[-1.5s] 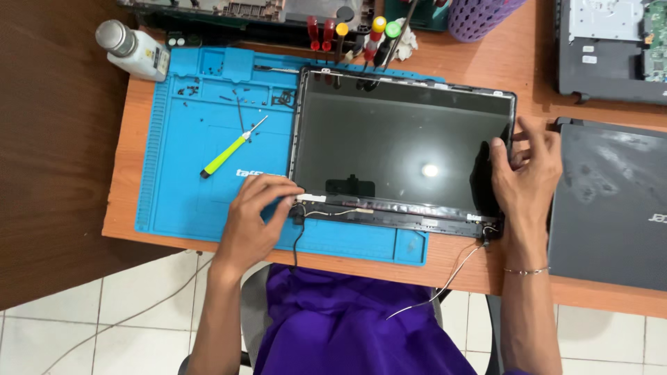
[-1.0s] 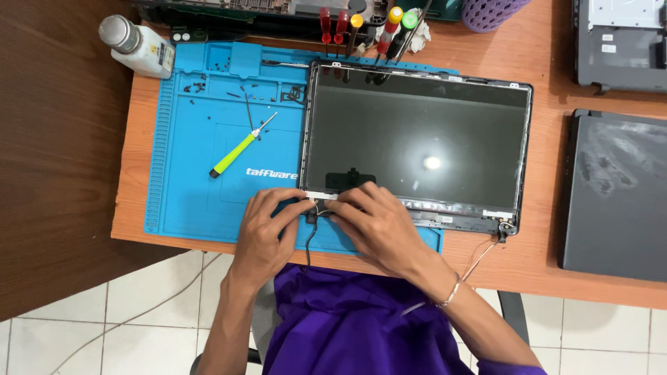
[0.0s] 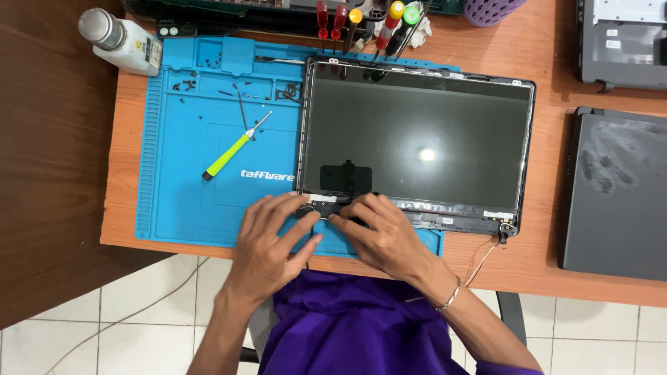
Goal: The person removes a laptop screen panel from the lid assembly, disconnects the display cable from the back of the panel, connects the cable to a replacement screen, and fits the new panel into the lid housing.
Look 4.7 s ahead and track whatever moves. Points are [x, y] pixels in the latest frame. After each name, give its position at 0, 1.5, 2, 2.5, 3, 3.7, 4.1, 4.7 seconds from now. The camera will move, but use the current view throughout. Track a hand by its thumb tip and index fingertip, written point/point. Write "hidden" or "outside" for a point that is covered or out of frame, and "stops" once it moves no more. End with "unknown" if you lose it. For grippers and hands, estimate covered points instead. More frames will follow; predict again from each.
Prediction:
black display cable: [311, 229] [328, 214] [338, 215] [343, 215] [344, 213] [346, 214] [346, 214] [322, 215]
left hand: [315, 236]/[314, 216] [313, 227]/[323, 212] [313, 228]/[332, 216] [314, 235]/[334, 217] [318, 239]/[333, 214] [323, 242]/[340, 215] [328, 240]/[339, 216] [326, 247]/[340, 215]
right hand: [346, 231]/[335, 218] [347, 224]/[348, 212] [363, 244]/[347, 213] [397, 228]/[392, 215] [369, 228]/[356, 206] [366, 245]/[354, 213] [365, 247]/[352, 214] [365, 252]/[351, 214]

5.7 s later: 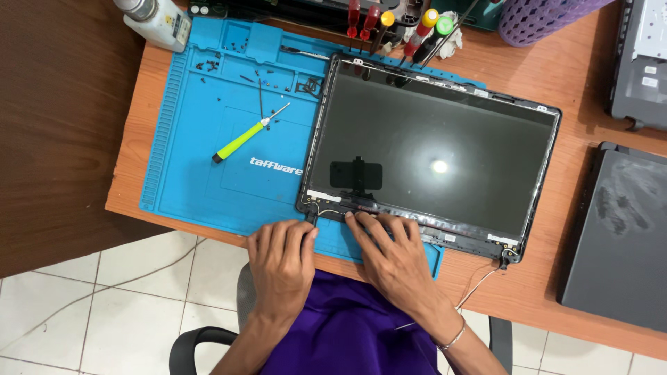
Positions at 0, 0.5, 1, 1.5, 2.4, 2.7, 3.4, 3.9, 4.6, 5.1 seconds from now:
black display cable: [316, 220] [318, 217] [314, 210] [314, 214] [312, 216] [310, 217] [310, 215] [313, 218] [350, 258] [344, 269]
left hand: [315, 231]/[308, 228] [315, 233]/[312, 223] [302, 220]/[304, 207] [294, 234]/[304, 217] [299, 233]/[303, 218] [301, 230]/[300, 221] [298, 235]/[303, 219] [313, 236]/[312, 223] [332, 255]/[335, 237] [303, 230]/[308, 216]
right hand: [368, 255]/[350, 213] [354, 246]/[331, 208] [348, 255]/[324, 205] [346, 257]/[323, 203] [345, 256]/[325, 203] [344, 255]/[320, 208] [346, 244]/[318, 206] [350, 245]/[317, 206] [347, 258]/[321, 210] [331, 245]/[322, 212]

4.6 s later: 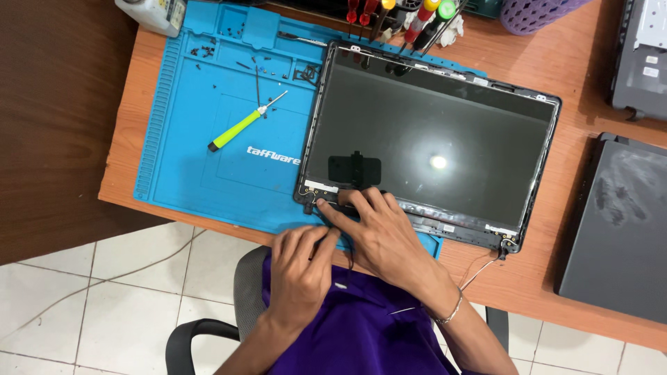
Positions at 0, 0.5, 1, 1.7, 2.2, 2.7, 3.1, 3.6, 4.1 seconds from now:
black display cable: [349, 250] [344, 261] [325, 222] [325, 214] [358, 238] stops
left hand: [332, 247]/[334, 228] [302, 222]/[307, 207] [293, 216]/[306, 202] [313, 219]/[307, 206] [313, 220]/[312, 206] [312, 219]/[310, 208] [311, 215]/[311, 206] stops
right hand: [347, 250]/[321, 202] [330, 237]/[322, 203] [339, 240]/[335, 223] [350, 247]/[335, 214] [396, 223]/[399, 201] [467, 108]/[497, 65] [469, 114]/[480, 85] [464, 115]/[478, 83] [465, 120]/[478, 86]

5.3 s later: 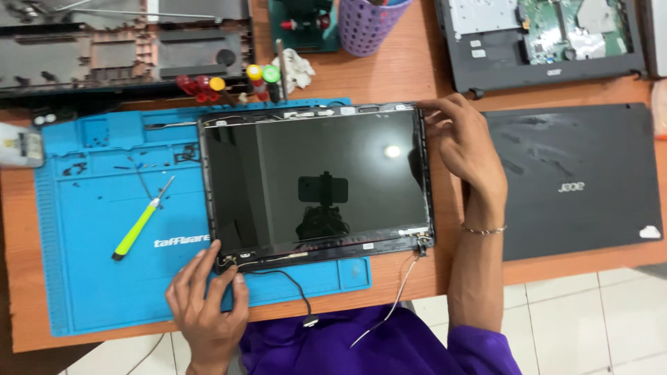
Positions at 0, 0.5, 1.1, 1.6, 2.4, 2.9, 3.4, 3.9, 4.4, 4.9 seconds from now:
left hand: [237, 278]/[234, 272] [237, 275]/[234, 273] [234, 274]/[233, 268] [235, 273]/[233, 268] [235, 275]/[233, 271] [233, 274]/[232, 272] [234, 275]/[232, 271] [235, 276]/[233, 271] [235, 277]/[232, 271] [210, 245]/[204, 235]
right hand: [451, 131]/[420, 105] [435, 124]/[414, 117] [451, 161]/[439, 133] [442, 160]/[450, 122] [423, 169]/[438, 128] [421, 173]/[439, 129] [422, 125]/[417, 99] [423, 124]/[413, 104] [415, 130]/[428, 99] [413, 150]/[424, 134]

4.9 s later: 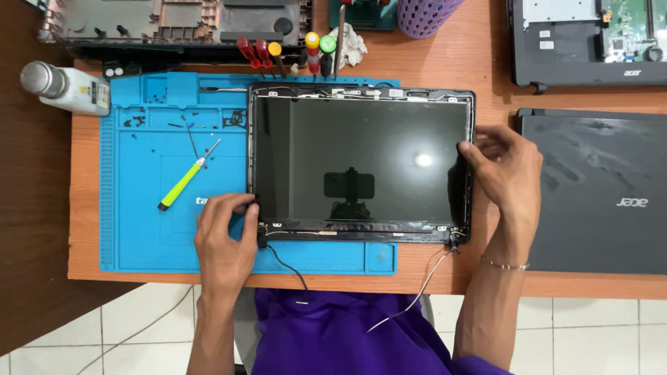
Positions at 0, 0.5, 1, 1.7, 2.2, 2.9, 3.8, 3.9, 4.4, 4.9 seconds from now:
left hand: [253, 208]/[249, 198] [264, 187]/[244, 174] [278, 190]/[252, 158] [352, 176]/[317, 135] [451, 217]/[453, 169] [443, 194]/[449, 151] [451, 258]/[466, 213] [446, 265]/[459, 226] [437, 262]/[437, 214] [448, 260]/[456, 218]
right hand: [464, 145]/[478, 130] [466, 164]/[478, 153] [463, 171]/[475, 159] [466, 171]/[474, 155] [477, 173]/[474, 156] [522, 169]/[472, 158] [520, 171]/[471, 158] [518, 171]/[469, 158] stops

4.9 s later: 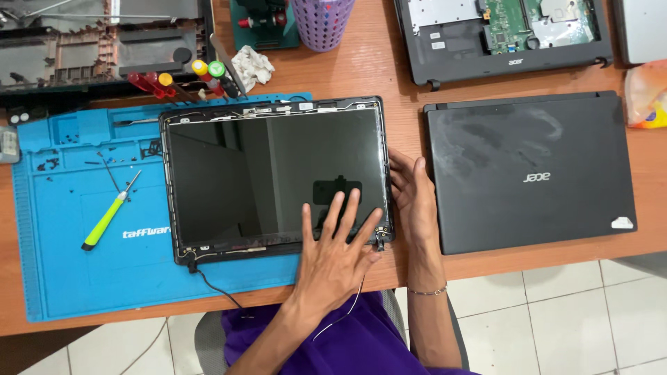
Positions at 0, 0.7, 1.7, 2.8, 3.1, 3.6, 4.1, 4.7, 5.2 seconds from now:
left hand: [379, 253]/[379, 210] [360, 260]/[360, 220] [258, 262]/[226, 227] [222, 267]/[216, 241] [219, 262]/[219, 241] [210, 242]/[216, 232] [205, 238]/[213, 239] [210, 238]/[220, 239] [212, 238]/[219, 241]
right hand: [423, 160]/[388, 150] [425, 160]/[388, 150] [409, 162]/[387, 151] [377, 183]/[387, 149] stops

